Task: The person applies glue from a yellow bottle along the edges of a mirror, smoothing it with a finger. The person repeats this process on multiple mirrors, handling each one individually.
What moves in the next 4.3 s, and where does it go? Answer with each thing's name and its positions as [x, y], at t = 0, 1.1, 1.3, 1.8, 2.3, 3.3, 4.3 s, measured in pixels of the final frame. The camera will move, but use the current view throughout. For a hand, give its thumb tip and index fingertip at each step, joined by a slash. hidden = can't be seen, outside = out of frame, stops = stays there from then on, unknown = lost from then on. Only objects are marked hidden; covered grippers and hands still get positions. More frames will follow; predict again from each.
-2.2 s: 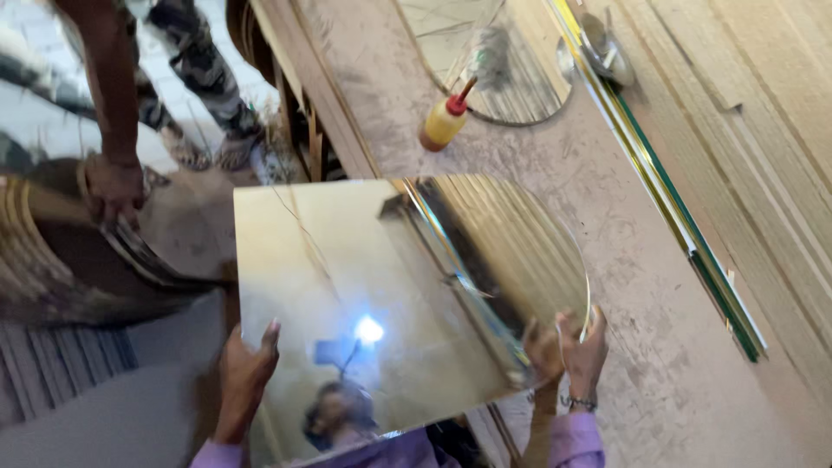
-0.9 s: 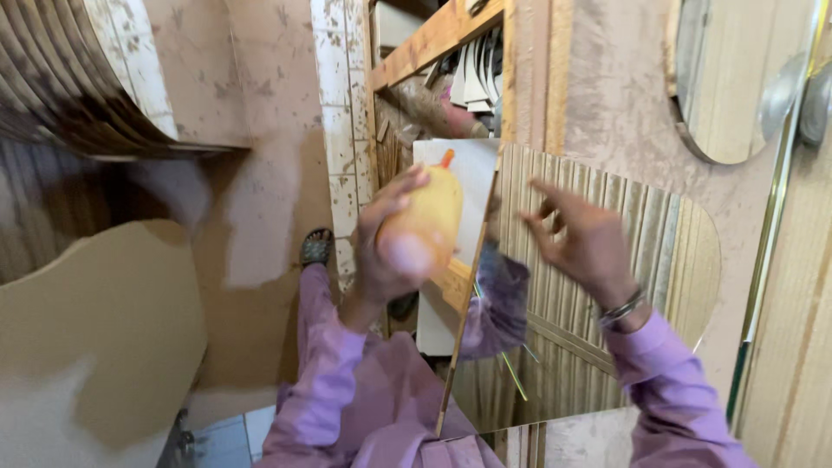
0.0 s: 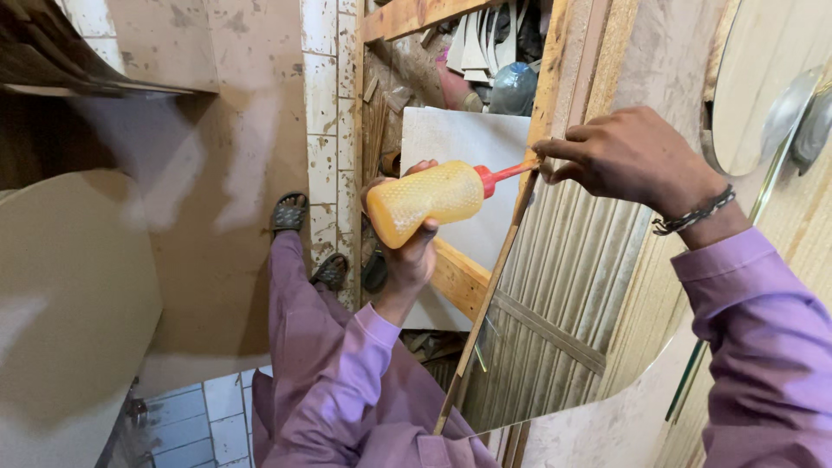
arch-shaped mirror: [578, 292] [578, 292] [578, 292] [578, 292] [578, 292] [578, 292] [479, 242]
yellow glue bottle with red nozzle: [429, 200] [387, 285] [382, 291] [364, 341] [353, 364] [409, 342] [526, 428]
left hand: [434, 220]/[396, 177] [377, 308]/[363, 279] [375, 323]/[361, 289] [354, 370]/[342, 329] [338, 387]/[332, 346] [380, 363]/[413, 334] [346, 296]/[349, 282]
right hand: [559, 175]/[538, 148] [542, 270]/[512, 234] [532, 286]/[504, 250] [508, 360]/[475, 323] [487, 401]/[457, 361] [524, 360]/[536, 317] [533, 437]/[555, 441]

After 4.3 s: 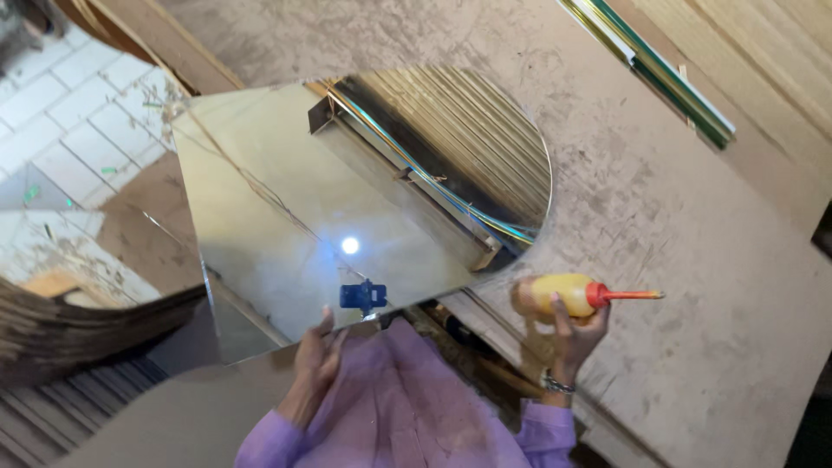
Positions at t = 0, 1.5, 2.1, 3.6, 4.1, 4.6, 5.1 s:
arch-shaped mirror: [358, 202] [326, 138] stops
yellow glue bottle with red nozzle: [559, 296] [162, 289] [186, 231] [294, 248] [336, 269] [365, 287] [276, 275]
left hand: [331, 313]/[335, 303] [223, 300]/[127, 302] [179, 252]/[169, 240] [282, 265]/[292, 251] [322, 285]/[329, 269] [351, 298]/[364, 282] [270, 291]/[265, 276]
right hand: [557, 297]/[591, 285] [244, 248]/[237, 218] [231, 145]/[185, 125] [255, 112]/[251, 153] [306, 142]/[295, 180] [371, 175]/[361, 211] [310, 180]/[280, 187]

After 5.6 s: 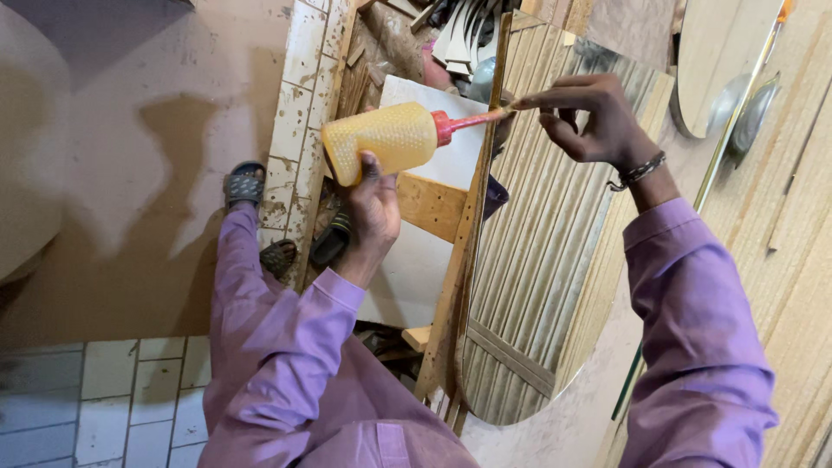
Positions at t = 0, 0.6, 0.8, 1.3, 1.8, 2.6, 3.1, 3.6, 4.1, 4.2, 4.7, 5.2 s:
arch-shaped mirror: [559, 214] [559, 214] [559, 214] [559, 214] [559, 214] [559, 214] [559, 214] [559, 214] [559, 214] [559, 214] [559, 214] [534, 159]
yellow glue bottle with red nozzle: [382, 142] [403, 133] [402, 129] [369, 171] [309, 216] [266, 197] [309, 194] [343, 162] [331, 143] [342, 148] [445, 227] [540, 392]
left hand: [375, 153]/[349, 120] [424, 159]/[369, 101] [412, 150]/[367, 100] [352, 178]/[340, 154] [296, 234]/[308, 200] [245, 216]/[265, 186] [275, 207]/[316, 190] [316, 172]/[348, 158] [303, 156]/[334, 137] [308, 160]/[344, 143] [419, 227]/[451, 223] [458, 269]/[446, 251]
right hand: [543, 118]/[521, 105] [546, 133]/[504, 121] [561, 113]/[515, 75] [528, 151]/[483, 139] [515, 150]/[473, 137] [484, 113]/[445, 102] [491, 126]/[447, 109] [494, 81]/outside [481, 151]/[470, 89] [469, 149]/[453, 99] [464, 291]/[523, 211] [533, 386]/[572, 409]

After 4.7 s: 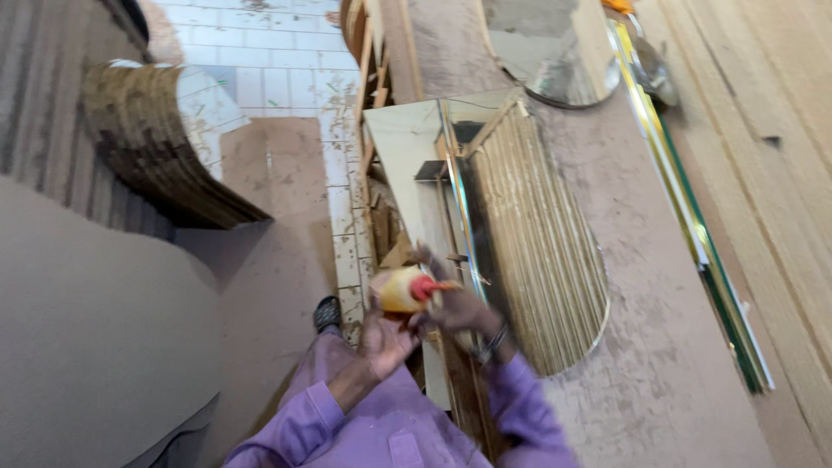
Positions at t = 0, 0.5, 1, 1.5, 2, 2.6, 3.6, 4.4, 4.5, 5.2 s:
arch-shaped mirror: [497, 227] [472, 224] [457, 250] [485, 256] [441, 151] stops
yellow glue bottle with red nozzle: [400, 289] [593, 420] [564, 424] [486, 328] [355, 211] [350, 207] [362, 252] [357, 285] [359, 288] [372, 324]
left hand: [372, 292]/[411, 287] [458, 330]/[451, 324] [402, 347]/[401, 343] [410, 324]/[389, 296] [379, 246]/[338, 194] [349, 212]/[336, 206] [354, 257]/[347, 253] [347, 289]/[347, 286] [349, 292]/[348, 288] [361, 325]/[368, 323]
right hand: [412, 319]/[425, 247] [580, 414]/[643, 428] [555, 422]/[619, 438] [482, 331]/[522, 311] [397, 245]/[401, 218] [428, 206]/[424, 169] [445, 202]/[414, 199] [436, 228]/[410, 228] [433, 231]/[405, 229] [440, 248]/[412, 262]

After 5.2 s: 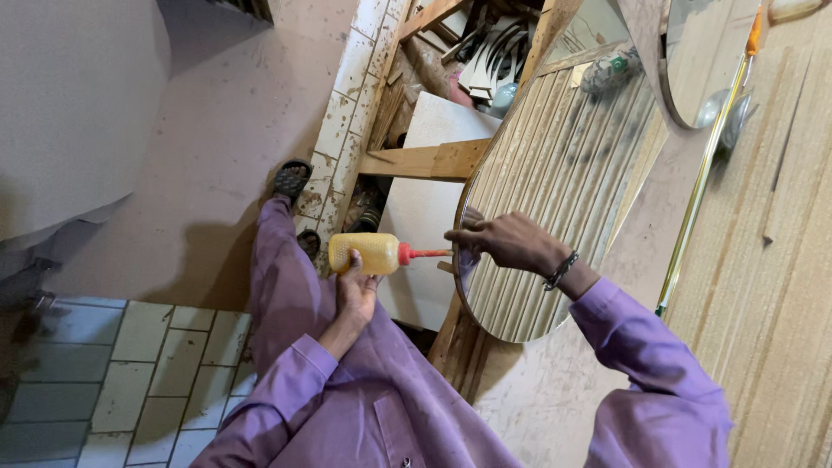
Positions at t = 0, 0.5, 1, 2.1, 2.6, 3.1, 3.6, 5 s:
yellow glue bottle with red nozzle: [365, 254] [333, 238] [316, 206] [297, 187] [296, 177] [300, 179] [293, 173] [317, 177]
left hand: [355, 254]/[358, 245] [323, 247]/[320, 227] [306, 215]/[315, 198] [284, 191]/[297, 181] [276, 181]/[296, 171] [282, 182]/[298, 175] [271, 176]/[298, 171] [296, 173]/[326, 171]
right hand: [484, 240]/[448, 235] [477, 270]/[442, 258] [470, 223]/[433, 214] [458, 173]/[424, 167] [450, 239]/[429, 233] [460, 125]/[442, 91] [446, 164]/[441, 119] [472, 182]/[477, 138]

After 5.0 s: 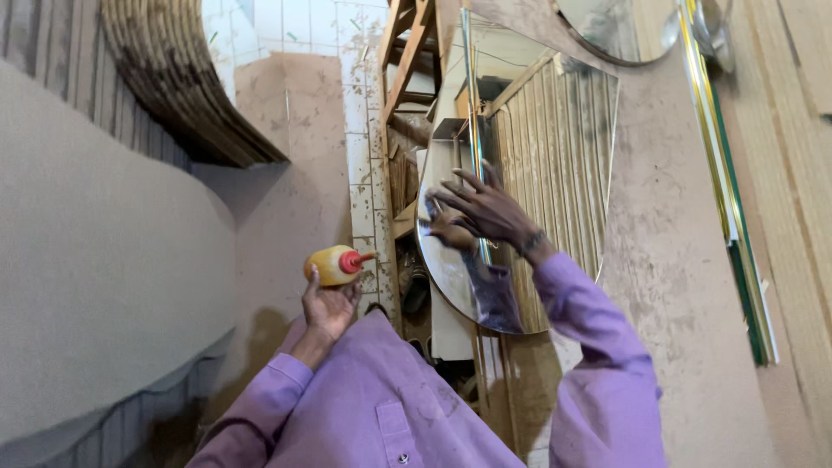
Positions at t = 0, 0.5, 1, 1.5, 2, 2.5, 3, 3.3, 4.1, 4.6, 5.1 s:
arch-shaped mirror: [520, 175] [520, 175] [501, 187] [427, 256] [450, 225] [537, 233] [519, 223] stops
yellow glue bottle with red nozzle: [333, 265] [473, 352] [509, 451] [528, 437] [534, 435] [554, 403] [484, 265] [354, 208] [365, 181] [366, 229] [377, 261]
left hand: [312, 266]/[341, 260] [440, 352]/[448, 372] [457, 322]/[459, 317] [291, 311]/[293, 298] [332, 189]/[315, 174] [439, 171]/[431, 156] [461, 305]/[419, 234] [380, 253]/[324, 186] [368, 185]/[359, 173] [356, 231]/[358, 219] [364, 266]/[360, 254]
right hand: [445, 220]/[433, 184] [457, 360]/[518, 359] [499, 450]/outside [513, 436]/[555, 447] [520, 437]/[556, 444] [541, 406]/[596, 421] [499, 279]/[506, 245] [412, 230]/[394, 209] [450, 229]/[471, 185] [455, 248]/[444, 213] [467, 243]/[442, 212]

